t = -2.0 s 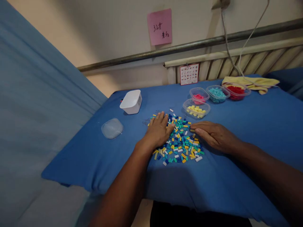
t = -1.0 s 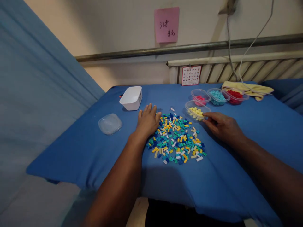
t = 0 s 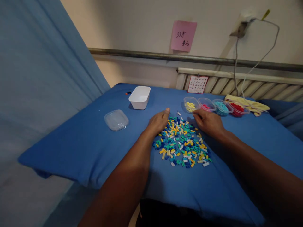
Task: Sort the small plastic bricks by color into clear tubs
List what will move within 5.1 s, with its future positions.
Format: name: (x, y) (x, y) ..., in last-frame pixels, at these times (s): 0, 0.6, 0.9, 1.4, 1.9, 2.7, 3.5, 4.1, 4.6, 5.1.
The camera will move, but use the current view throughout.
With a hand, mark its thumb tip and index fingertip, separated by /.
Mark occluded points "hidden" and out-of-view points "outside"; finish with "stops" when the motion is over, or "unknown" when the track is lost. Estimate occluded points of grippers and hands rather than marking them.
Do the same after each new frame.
pile of mixed-color small bricks: (181, 141) (186, 141) (184, 140) (193, 143) (195, 143) (193, 144) (193, 148) stops
left hand: (170, 109)/(171, 116) (180, 115)/(181, 116) (180, 112)/(177, 113) (183, 123)/(179, 125) (170, 154)/(167, 141) (170, 164)/(163, 143) (127, 135)/(122, 126) (128, 120)/(118, 115) (120, 122)/(114, 112) (117, 119)/(111, 105)
right hand: (194, 116)/(192, 112) (204, 127)/(195, 126) (207, 119)/(199, 121) (206, 119)/(198, 121) (204, 147)/(197, 138) (207, 159)/(195, 137) (207, 130)/(203, 132) (205, 131)/(202, 134) stops

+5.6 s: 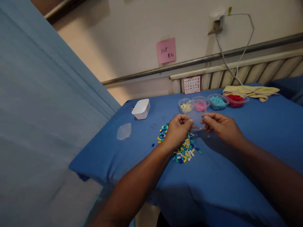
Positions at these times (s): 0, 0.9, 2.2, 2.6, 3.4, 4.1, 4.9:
clear plastic lid: (197, 118) (210, 121) stops
pile of mixed-color small bricks: (181, 146) (174, 130) (177, 142) stops
left hand: (195, 119)/(191, 119) (195, 169)/(195, 160) (171, 125)/(173, 127) (170, 124)/(172, 125) (169, 124)/(172, 124) (168, 125)/(170, 122) (174, 129)/(177, 129)
right hand: (203, 117)/(201, 119) (193, 134)/(190, 134) (190, 138)/(189, 139) (195, 140)/(189, 136) (193, 137)/(190, 138) (197, 140)/(192, 141) (194, 149)/(192, 149)

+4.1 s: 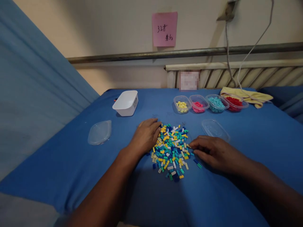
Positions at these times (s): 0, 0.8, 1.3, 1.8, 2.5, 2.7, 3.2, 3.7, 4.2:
small bunch of dark blue bricks: hidden hidden (191, 151) (215, 127) stops
small bunch of dark blue bricks: hidden hidden hidden hidden hidden hidden (181, 177) (220, 125) (222, 132)
left hand: (160, 129)/(162, 124) (170, 135)/(172, 135) (160, 124)/(163, 123) (160, 123)/(162, 123) (162, 124)/(164, 125) (162, 124)/(165, 125) (163, 125)/(166, 125) stops
right hand: (195, 151)/(189, 151) (193, 162)/(189, 161) (197, 156)/(192, 157) (218, 128)/(214, 126) (210, 132)/(209, 125) (188, 172)/(183, 167) (184, 180)/(177, 177) (223, 128)/(219, 124) (181, 186)/(179, 182)

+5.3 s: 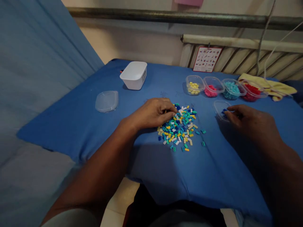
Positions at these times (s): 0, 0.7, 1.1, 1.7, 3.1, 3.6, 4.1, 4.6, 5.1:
left hand: (174, 115)/(177, 116) (163, 142)/(167, 141) (160, 143)/(169, 140) (157, 141)/(160, 141) (185, 109)/(190, 109) (177, 101)/(180, 99) (158, 96)/(161, 95) stops
right hand: (226, 114)/(227, 110) (199, 131)/(196, 131) (198, 135)/(193, 135) (193, 140)/(190, 141) (225, 112)/(222, 106) (194, 114)/(188, 114) (189, 119)/(184, 114) (186, 117)/(183, 116) (206, 109)/(205, 110)

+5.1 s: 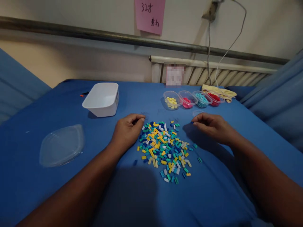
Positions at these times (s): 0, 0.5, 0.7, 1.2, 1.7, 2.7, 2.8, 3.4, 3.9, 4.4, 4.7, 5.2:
right hand: (194, 124)/(192, 124) (207, 115)/(204, 113) (209, 114)/(206, 112) (171, 127)/(167, 126) (171, 131)/(167, 133) (182, 116)/(177, 116) (168, 123)/(161, 123) (170, 129)/(164, 126) (168, 126)/(163, 127) (170, 125)/(166, 125) (175, 122)/(170, 120) (200, 112)/(199, 111)

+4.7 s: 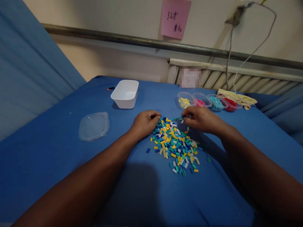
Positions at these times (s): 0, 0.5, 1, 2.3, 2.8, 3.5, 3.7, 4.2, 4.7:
left hand: (159, 117)/(161, 117) (159, 117)/(161, 116) (159, 117)/(162, 117) (159, 118)/(162, 118) (159, 117)/(161, 117) (159, 118)/(162, 118) (159, 118)/(163, 117) (162, 124)/(169, 123) (162, 115)/(165, 111)
right hand: (186, 120)/(182, 117) (213, 114)/(211, 113) (182, 129)/(176, 134) (176, 126)/(169, 124) (216, 117)/(210, 117) (180, 126)/(174, 128) (182, 126)/(176, 126) (180, 124)/(174, 123) (169, 125)/(165, 125)

